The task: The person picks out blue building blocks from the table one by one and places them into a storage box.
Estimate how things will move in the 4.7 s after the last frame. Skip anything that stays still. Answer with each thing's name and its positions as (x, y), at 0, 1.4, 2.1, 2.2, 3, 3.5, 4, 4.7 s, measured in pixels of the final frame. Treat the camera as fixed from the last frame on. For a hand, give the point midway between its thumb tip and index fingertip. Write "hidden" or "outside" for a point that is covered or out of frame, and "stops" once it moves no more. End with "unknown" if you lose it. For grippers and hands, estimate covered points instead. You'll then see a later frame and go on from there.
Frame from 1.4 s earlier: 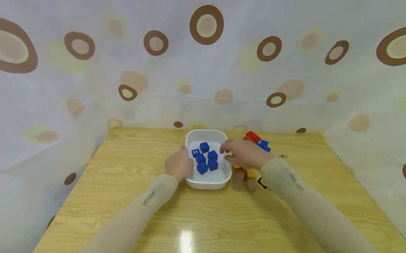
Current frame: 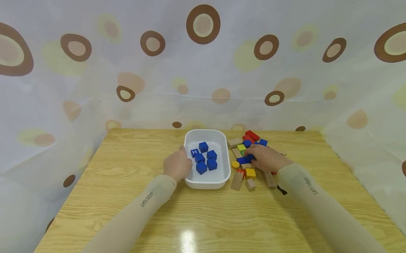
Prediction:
small dark blue block: (250, 157) (212, 145) (203, 146) (203, 147) (207, 152) stops
right hand: (250, 159) (213, 147) (206, 148) (206, 148) (210, 148) (228, 150) (242, 157) (246, 160)

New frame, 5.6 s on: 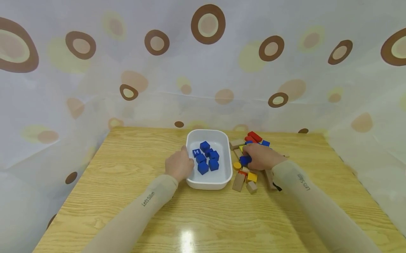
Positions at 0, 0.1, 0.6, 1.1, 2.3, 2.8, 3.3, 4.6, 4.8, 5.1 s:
long blue rectangular block: (246, 160) (245, 158) (230, 148) (209, 143) (203, 146) (204, 149) stops
right hand: (250, 160) (248, 158) (230, 147) (210, 143) (206, 145) (209, 148) (227, 152) (282, 163) stops

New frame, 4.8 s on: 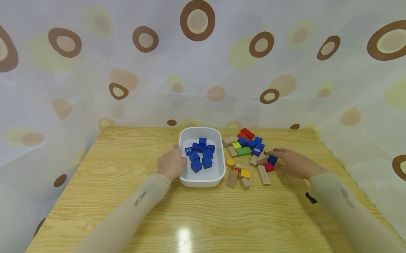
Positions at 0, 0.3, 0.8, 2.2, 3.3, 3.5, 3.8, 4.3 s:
plain blue cube: (273, 160) (273, 160) (275, 161) (229, 148) (200, 144) (197, 148) (194, 152) (196, 154)
right hand: (273, 158) (272, 159) (273, 160) (232, 150) (204, 146) (203, 148) (200, 153) (202, 149)

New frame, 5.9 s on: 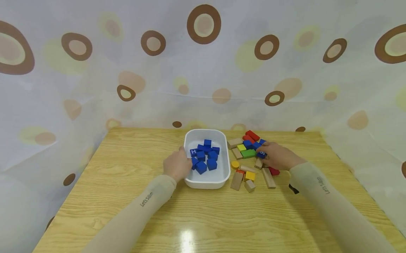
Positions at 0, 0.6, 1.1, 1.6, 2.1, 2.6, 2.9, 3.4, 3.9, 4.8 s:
blue block with white number 6: (261, 154) (261, 154) (260, 154) (241, 149) (223, 149) (208, 151) (203, 155) (202, 167) (208, 174) (210, 176)
right hand: (261, 156) (261, 157) (259, 156) (241, 152) (223, 152) (209, 156) (204, 157) (205, 169) (209, 172) (235, 153)

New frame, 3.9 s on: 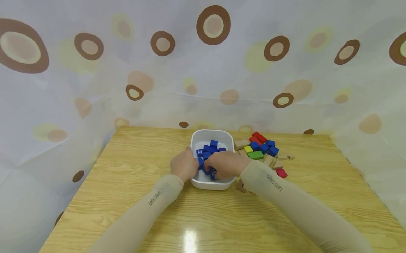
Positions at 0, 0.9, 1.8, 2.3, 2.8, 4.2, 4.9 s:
plain blue cube: (254, 146) (254, 146) (254, 146) (253, 146) (253, 145) (215, 133) (202, 138)
right hand: (216, 173) (242, 154) (261, 146) (253, 146) (253, 146) (217, 135) (205, 138)

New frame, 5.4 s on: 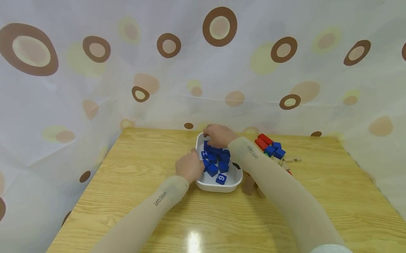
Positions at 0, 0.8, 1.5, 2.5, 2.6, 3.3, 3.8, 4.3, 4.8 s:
plain blue cube: (270, 150) (270, 150) (270, 150) (269, 151) (269, 151) (252, 148) (230, 151) (217, 162) (211, 169)
right hand: (211, 140) (235, 145) (263, 146) (269, 150) (269, 150) (252, 150) (231, 153) (218, 164) (212, 170)

